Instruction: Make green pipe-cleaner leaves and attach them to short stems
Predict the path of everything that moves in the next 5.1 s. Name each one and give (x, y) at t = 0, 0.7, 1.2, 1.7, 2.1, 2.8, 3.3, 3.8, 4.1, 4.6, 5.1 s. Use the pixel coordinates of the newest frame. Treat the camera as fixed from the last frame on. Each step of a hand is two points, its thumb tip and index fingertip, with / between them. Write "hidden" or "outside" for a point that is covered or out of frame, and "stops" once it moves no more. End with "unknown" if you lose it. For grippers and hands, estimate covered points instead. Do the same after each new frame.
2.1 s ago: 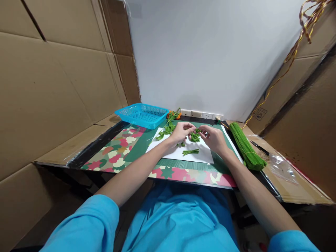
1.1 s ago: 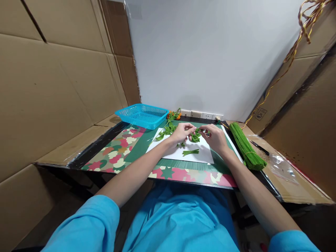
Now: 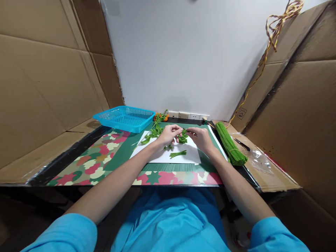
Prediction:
right hand: (186, 133)/(184, 132) (187, 133)/(184, 134) (186, 134)/(184, 133) (186, 133)/(185, 135) (186, 135)/(184, 135) (186, 136)/(184, 137) (186, 136)/(184, 137) (183, 136)/(183, 137) (184, 136)/(182, 137) (187, 132)/(185, 133) (177, 137)/(182, 139)

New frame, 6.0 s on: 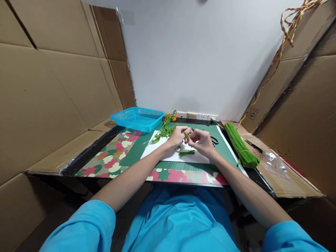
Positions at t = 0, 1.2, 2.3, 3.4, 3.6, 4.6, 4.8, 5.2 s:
right hand: (187, 140)/(192, 142) (191, 133)/(197, 137) (194, 130)/(196, 132) (195, 131)/(193, 130) (193, 132)/(192, 132) (194, 132)/(192, 134) (193, 131)/(193, 134) (193, 130)/(194, 133)

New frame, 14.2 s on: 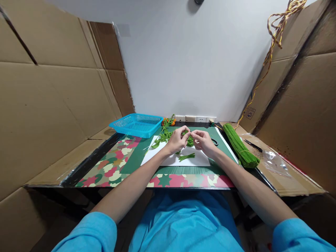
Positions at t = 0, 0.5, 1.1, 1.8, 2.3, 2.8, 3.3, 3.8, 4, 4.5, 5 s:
left hand: (194, 133)/(190, 136) (191, 132)/(190, 135) (194, 131)/(190, 137) (195, 131)/(190, 135) (189, 133)/(189, 136) (192, 133)/(191, 137) (192, 136)/(192, 138) (192, 137)/(190, 140) (192, 138)/(189, 141) (189, 140)/(191, 144) (191, 134)/(190, 138)
right hand: (190, 134)/(192, 138) (190, 134)/(191, 136) (193, 135)/(192, 135) (191, 133)/(191, 136) (189, 134)/(191, 139) (192, 134)/(192, 138) (193, 136)/(194, 140) (192, 135)/(192, 140) (192, 136)/(193, 142) (192, 138)/(199, 140) (196, 135)/(199, 139)

